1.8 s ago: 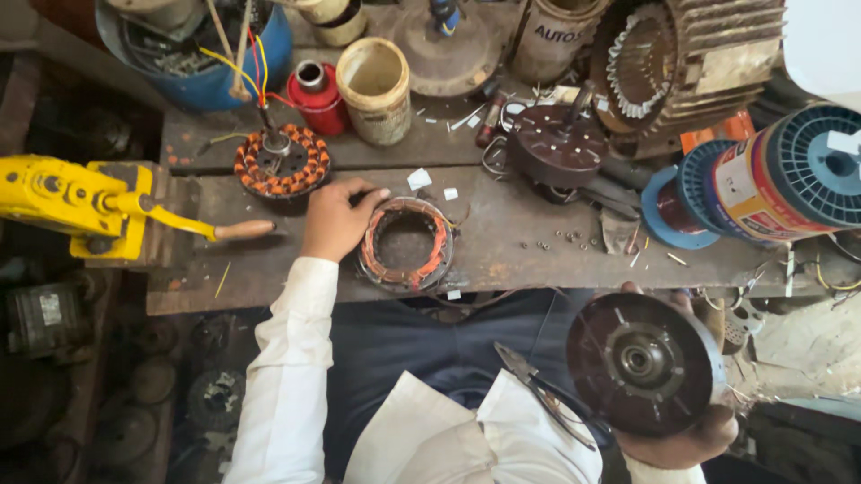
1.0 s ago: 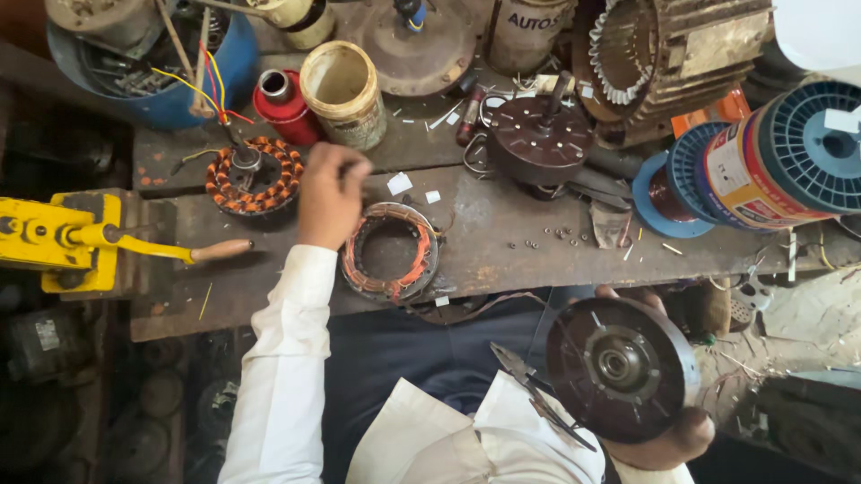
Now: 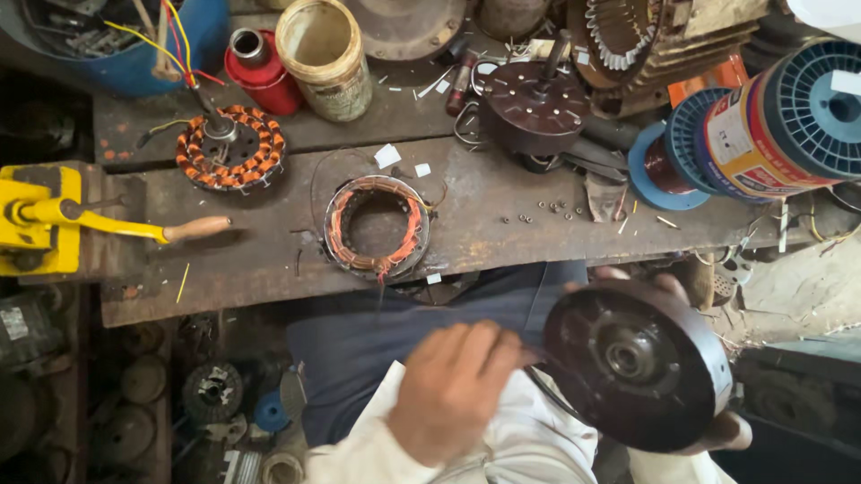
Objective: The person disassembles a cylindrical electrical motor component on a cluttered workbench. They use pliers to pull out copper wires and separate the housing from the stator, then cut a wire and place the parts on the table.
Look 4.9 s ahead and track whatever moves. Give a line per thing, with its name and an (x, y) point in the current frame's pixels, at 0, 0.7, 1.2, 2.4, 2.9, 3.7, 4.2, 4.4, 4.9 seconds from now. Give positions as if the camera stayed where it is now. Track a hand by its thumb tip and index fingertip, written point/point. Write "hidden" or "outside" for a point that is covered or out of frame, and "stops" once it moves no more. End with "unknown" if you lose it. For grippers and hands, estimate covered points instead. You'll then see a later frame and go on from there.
dark brown round motor housing: (636, 363) (566, 302) (541, 334) (483, 336) (481, 319) (379, 294) (347, 287) (340, 285) (322, 279)
metal pliers: (525, 362) (525, 362) (525, 362) (525, 362) (525, 362) (525, 362) (534, 368) (539, 365) (461, 322)
thin brown lead wire: (535, 370) (473, 374) (501, 397) (416, 359) (429, 339) (431, 319) (401, 309) (397, 305) (388, 295)
left hand: (511, 353)/(506, 323) (418, 379)/(401, 359) (513, 459)/(448, 417) (448, 349)/(404, 379) (434, 355)/(407, 285) (358, 320)/(383, 308) (342, 319)/(366, 311) (339, 316)/(367, 307) (329, 314)/(349, 297)
right hand: (678, 330)/(614, 245) (565, 268)/(500, 248) (548, 290)/(480, 288) (526, 337)/(531, 277) (512, 309)/(500, 255) (509, 311)/(514, 278) (553, 409)/(564, 388) (566, 387)/(565, 385) (471, 374)/(453, 349)

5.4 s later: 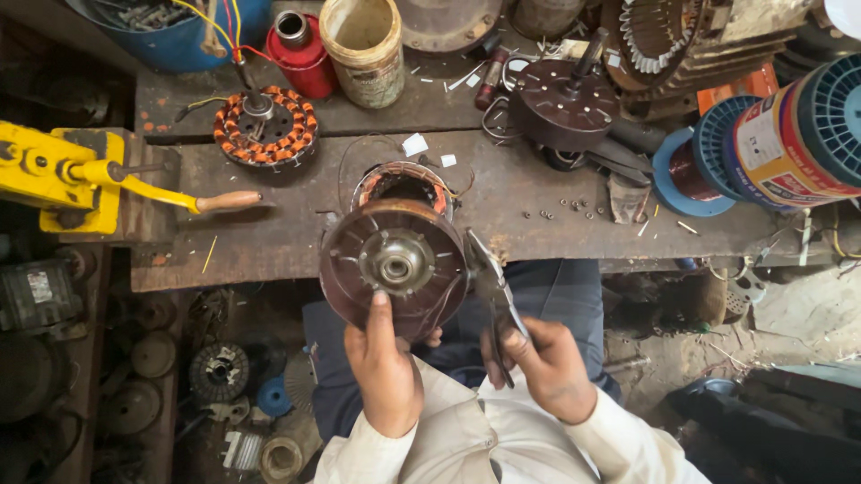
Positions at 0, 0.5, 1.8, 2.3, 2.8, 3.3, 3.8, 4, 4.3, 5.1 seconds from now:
dark brown round motor housing: (394, 268) (421, 308) (430, 294) (431, 301) (566, 360) (655, 235) (666, 148) (662, 58) (650, 110) (503, 139)
metal pliers: (500, 307) (538, 355) (522, 324) (567, 380) (559, 376) (547, 370) stops
thin brown lead wire: hidden hidden hidden hidden (441, 284) (529, 398) (382, 337) (402, 342) (441, 351) (432, 301)
left hand: (379, 298)/(395, 285) (380, 325)/(408, 322) (419, 312)/(442, 320) (422, 315)/(449, 327) (535, 360)/(517, 343) (495, 445)/(506, 408) (350, 410)/(342, 376) (347, 413)/(343, 377) (336, 413)/(339, 394) (424, 321)/(427, 309)
right hand: (506, 331)/(487, 348) (535, 386)/(539, 391) (524, 392)/(524, 400) (581, 400)/(573, 369) (614, 356)/(626, 312) (695, 241)/(705, 219) (721, 160)/(707, 154) (725, 68)/(714, 72) (696, 132)/(689, 107) (499, 157)/(537, 109)

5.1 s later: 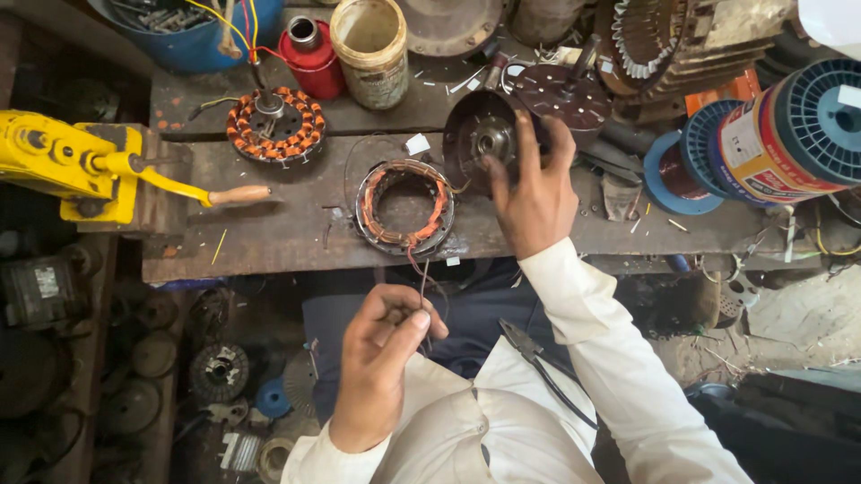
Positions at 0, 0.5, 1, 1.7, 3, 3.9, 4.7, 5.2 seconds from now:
metal pliers: (543, 366) (531, 358) (551, 343) (537, 312) (547, 342) (586, 309) (600, 327) (591, 336)
thin brown lead wire: (428, 296) (445, 299) (433, 287) (437, 278) (482, 281) (472, 248) (468, 276) (463, 282)
left hand: (420, 316)/(422, 304) (421, 299)/(429, 281) (438, 302)/(442, 293) (497, 302)/(493, 298) (541, 362)/(499, 344) (502, 275)/(511, 260) (536, 346)/(541, 317) (570, 382)/(531, 347)
right hand: (489, 158)/(524, 112) (537, 350)/(556, 323) (561, 377)/(559, 358) (538, 361)/(520, 334) (561, 387)/(540, 371) (576, 354)/(571, 314) (602, 358)/(596, 336) (606, 370)/(598, 350)

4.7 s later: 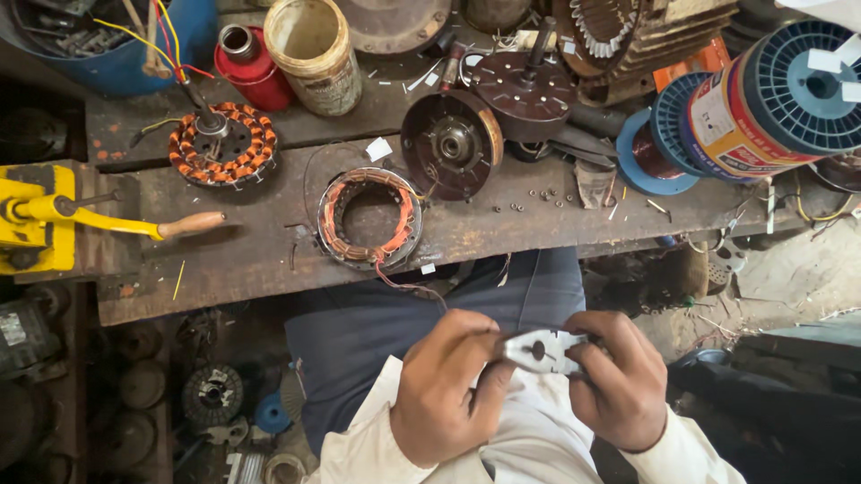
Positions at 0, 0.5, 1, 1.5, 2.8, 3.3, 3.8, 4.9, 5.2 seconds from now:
metal pliers: (565, 352) (561, 359) (532, 353) (663, 265) (600, 209) (592, 211) stops
thin brown lead wire: (433, 296) (429, 303) (434, 294) (432, 293) (437, 332) (422, 324) (433, 289) (417, 288) (408, 301)
left hand: (509, 365)/(510, 337) (545, 402)/(502, 368) (533, 372)/(486, 354) (519, 344)/(465, 356) (376, 436)/(387, 408) outside/(540, 466) (362, 299)/(353, 285) (324, 203)/(317, 200) (344, 222)/(329, 206)
right hand: (583, 367)/(575, 346) (589, 377)/(579, 359) (544, 402)/(520, 385) (591, 339)/(589, 280) (597, 234)/(610, 211) (501, 429)/(493, 407) (579, 295)/(562, 280) (428, 245)/(426, 227) (422, 269)/(416, 243)

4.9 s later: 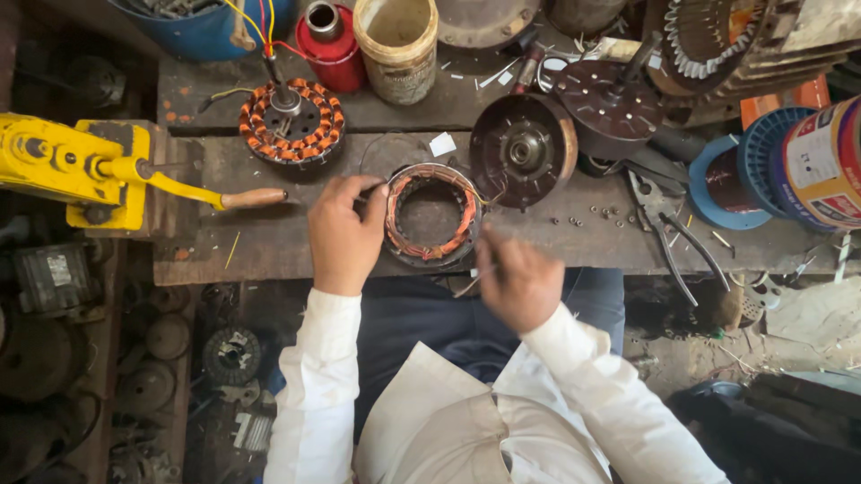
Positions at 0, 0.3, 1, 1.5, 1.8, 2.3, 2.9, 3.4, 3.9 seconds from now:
stator ring with copper windings: (432, 215) (431, 212) (426, 212) (428, 206) (428, 207) (407, 167) (411, 179) stops
left hand: (385, 186)/(377, 181) (408, 209)/(396, 191) (449, 255)/(432, 221) (446, 271)/(440, 234) (445, 267)/(436, 231) (434, 228)/(419, 192) (426, 244)/(420, 208) (372, 246)/(353, 224) (361, 269)/(353, 263)
right hand: (483, 242)/(485, 224) (474, 266)/(475, 239) (540, 268)/(532, 236) (560, 260)/(551, 245) (559, 261)/(551, 246) (556, 260)/(547, 247) (557, 264)/(550, 250) (562, 274)/(554, 251) (545, 281)/(531, 257)

